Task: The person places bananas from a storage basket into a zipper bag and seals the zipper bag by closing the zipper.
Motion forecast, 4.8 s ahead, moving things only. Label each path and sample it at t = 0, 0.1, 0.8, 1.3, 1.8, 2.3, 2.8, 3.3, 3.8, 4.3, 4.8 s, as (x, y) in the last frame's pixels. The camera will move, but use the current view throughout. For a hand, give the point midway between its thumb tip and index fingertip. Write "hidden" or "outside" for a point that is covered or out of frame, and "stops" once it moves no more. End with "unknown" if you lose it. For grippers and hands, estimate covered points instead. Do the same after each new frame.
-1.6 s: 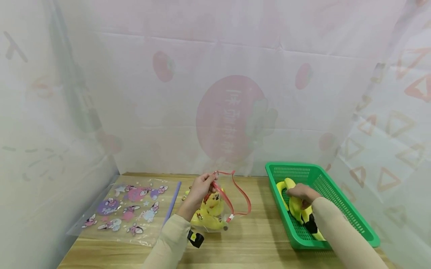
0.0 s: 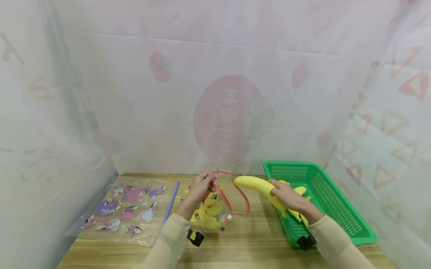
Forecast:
yellow banana: (263, 188) (260, 189) (242, 189) (233, 188) (227, 190) (222, 191) (217, 193) hidden hidden hidden hidden
left hand: (211, 177) (211, 177) (213, 177) (214, 176) (214, 176) (215, 175) (216, 176) (218, 175) (219, 173) (216, 171) (213, 167)
right hand: (261, 190) (258, 191) (239, 191) (232, 189) (228, 191) (224, 190) (225, 191) (220, 190) (230, 195) (227, 211) (234, 206)

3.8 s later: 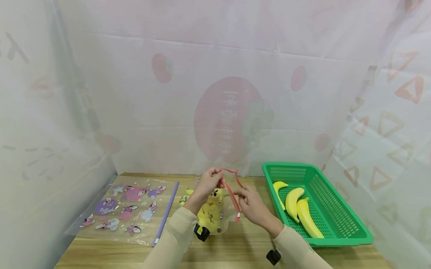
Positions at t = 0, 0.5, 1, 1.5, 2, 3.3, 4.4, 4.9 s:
Mickey Mouse bag with red zipper: (212, 207) (213, 205) (215, 203) (217, 203) (218, 201) (220, 198) (217, 196) (218, 193)
left hand: (219, 174) (215, 172) (212, 167) (210, 165) (205, 165) (195, 167) (184, 161) (185, 160)
right hand: (230, 195) (226, 211) (232, 206) (239, 196) (241, 183) (246, 166) (246, 164) (246, 162)

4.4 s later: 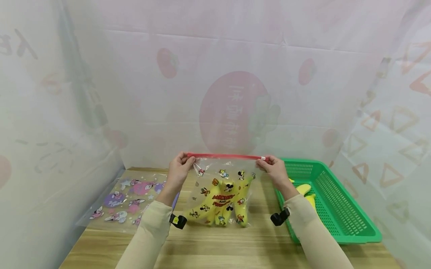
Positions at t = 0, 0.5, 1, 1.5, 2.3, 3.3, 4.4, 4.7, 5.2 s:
Mickey Mouse bag with red zipper: (222, 191) (223, 189) (224, 192) (224, 193) (225, 193) (227, 196) (229, 198) stops
left hand: (190, 157) (190, 156) (192, 162) (191, 160) (192, 159) (232, 158) (247, 164) (248, 165) (249, 167)

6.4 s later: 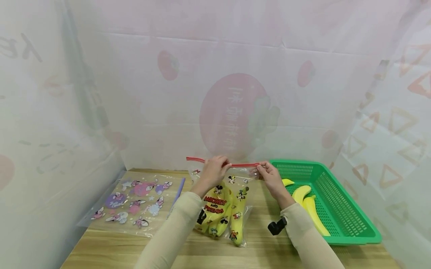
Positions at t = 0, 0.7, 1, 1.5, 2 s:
left hand: (226, 166) (212, 165) (206, 165) (197, 164) unknown

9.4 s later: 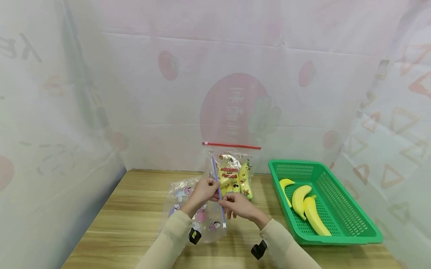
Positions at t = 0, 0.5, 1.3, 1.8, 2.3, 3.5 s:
cartoon bag with purple zipper: (194, 209) (196, 208) (201, 208) (204, 208) (206, 207) hidden
right hand: (216, 205) (218, 203) (227, 199) (229, 192) (234, 190) unknown

